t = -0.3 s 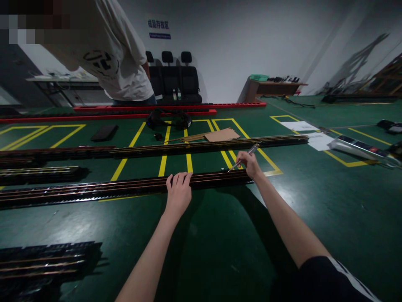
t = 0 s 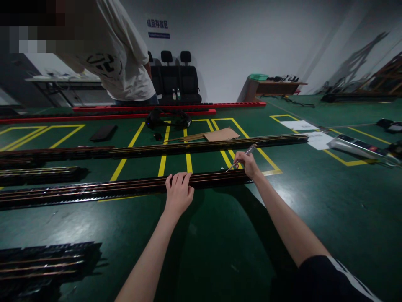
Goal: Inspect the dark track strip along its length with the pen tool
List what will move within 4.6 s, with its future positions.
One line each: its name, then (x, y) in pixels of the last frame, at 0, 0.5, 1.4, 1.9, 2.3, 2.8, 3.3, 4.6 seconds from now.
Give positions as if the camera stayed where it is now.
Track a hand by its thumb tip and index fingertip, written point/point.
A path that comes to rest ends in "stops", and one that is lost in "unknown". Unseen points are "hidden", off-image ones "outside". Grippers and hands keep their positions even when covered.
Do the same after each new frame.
left hand: (189, 185)/(191, 175) (195, 184)/(191, 175) (197, 184)/(190, 176) (196, 184)/(190, 175) (193, 183)/(189, 174) (190, 184)/(191, 174) stops

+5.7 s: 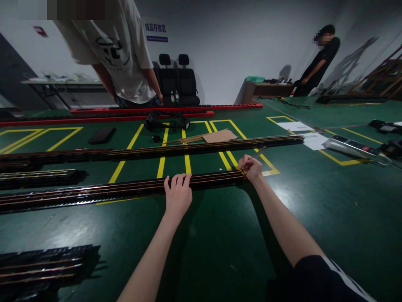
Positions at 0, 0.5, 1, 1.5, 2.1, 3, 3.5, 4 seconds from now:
clear-handled pen tool: (254, 157) (253, 157) (256, 158) (252, 170) (221, 188) (203, 194) (208, 188) (210, 191)
dark track strip with copper rails: (126, 190) (125, 190) (120, 191) (112, 192) (109, 193) (103, 198) (117, 196) (117, 196)
right hand: (245, 160)/(248, 164) (244, 159)/(248, 164) (246, 156)/(247, 161) (245, 162)/(242, 161) (216, 177)/(216, 175) (201, 187)/(198, 186) (213, 185)/(207, 181) (213, 186)/(208, 183)

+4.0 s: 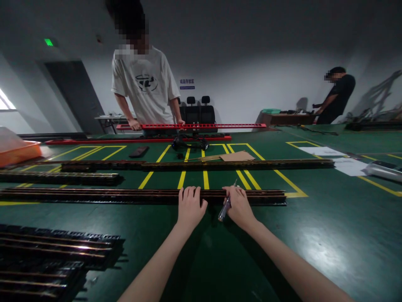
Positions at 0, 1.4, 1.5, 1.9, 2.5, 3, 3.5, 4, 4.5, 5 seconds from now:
dark track strip with copper rails: (144, 196) (163, 196) (161, 196) (165, 196) (175, 195) (185, 196) (187, 196) (199, 195) (207, 197) (210, 196)

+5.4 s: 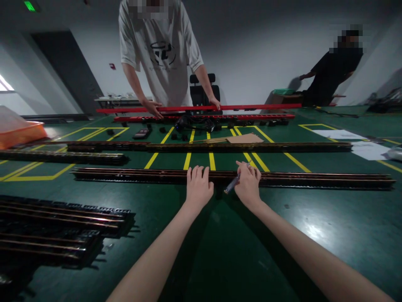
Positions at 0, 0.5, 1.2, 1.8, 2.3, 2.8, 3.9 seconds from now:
dark track strip with copper rails: (229, 178) (235, 179) (240, 178) (244, 178) (244, 179) (247, 179) (257, 178)
right hand: (242, 179)/(234, 173) (234, 180)/(229, 176) (234, 180)/(230, 176) (239, 180)/(232, 176) (233, 182)/(228, 178) (235, 179)/(228, 173) (241, 176)/(234, 170)

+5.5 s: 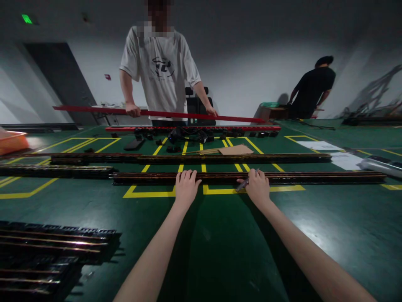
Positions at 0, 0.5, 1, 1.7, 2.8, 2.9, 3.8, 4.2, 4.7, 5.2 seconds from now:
clear-handled pen tool: (245, 183) (242, 172) (240, 168) (240, 169) (227, 181) (219, 190) (196, 223) (189, 255) (182, 255) (200, 223)
dark track strip with copper rails: (248, 178) (247, 168) (239, 163) stops
dark track strip with copper rails: (55, 237) (55, 237) (55, 237) (55, 237) (55, 237) (55, 237) outside (38, 242) (83, 238) (104, 224)
left hand: (200, 180)/(196, 172) (198, 171)/(196, 163) (198, 168)/(195, 159) (198, 169)/(196, 159) (176, 212)/(181, 205) (153, 213)/(158, 210) (148, 224)/(150, 211) (125, 235)/(130, 214) (172, 231)/(176, 214) (136, 221)/(135, 205)
right hand: (239, 175)/(248, 176) (234, 167)/(244, 166) (231, 164)/(244, 162) (232, 164)/(243, 162) (223, 177)/(225, 173) (213, 186)/(215, 184) (188, 209)/(190, 209) (178, 234)/(180, 235) (175, 236)/(173, 233) (201, 214)/(196, 210)

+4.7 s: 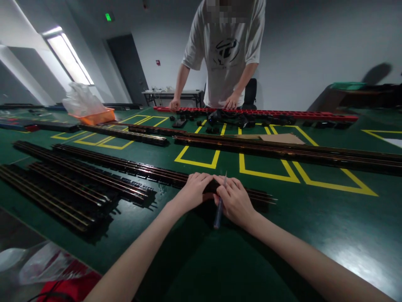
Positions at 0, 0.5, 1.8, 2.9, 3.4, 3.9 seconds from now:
clear-handled pen tool: (220, 208) (234, 193) (306, 200) (261, 187) stops
dark track strip with copper rails: (160, 174) (168, 172) (292, 185) (280, 180) stops
left hand: (211, 192)/(215, 180) (184, 178)/(183, 168) (243, 179)/(237, 169) (246, 179)/(240, 170) stops
right hand: (215, 193)/(213, 192) (236, 186)/(232, 182) (298, 187)/(298, 183) (253, 177)/(259, 177) stops

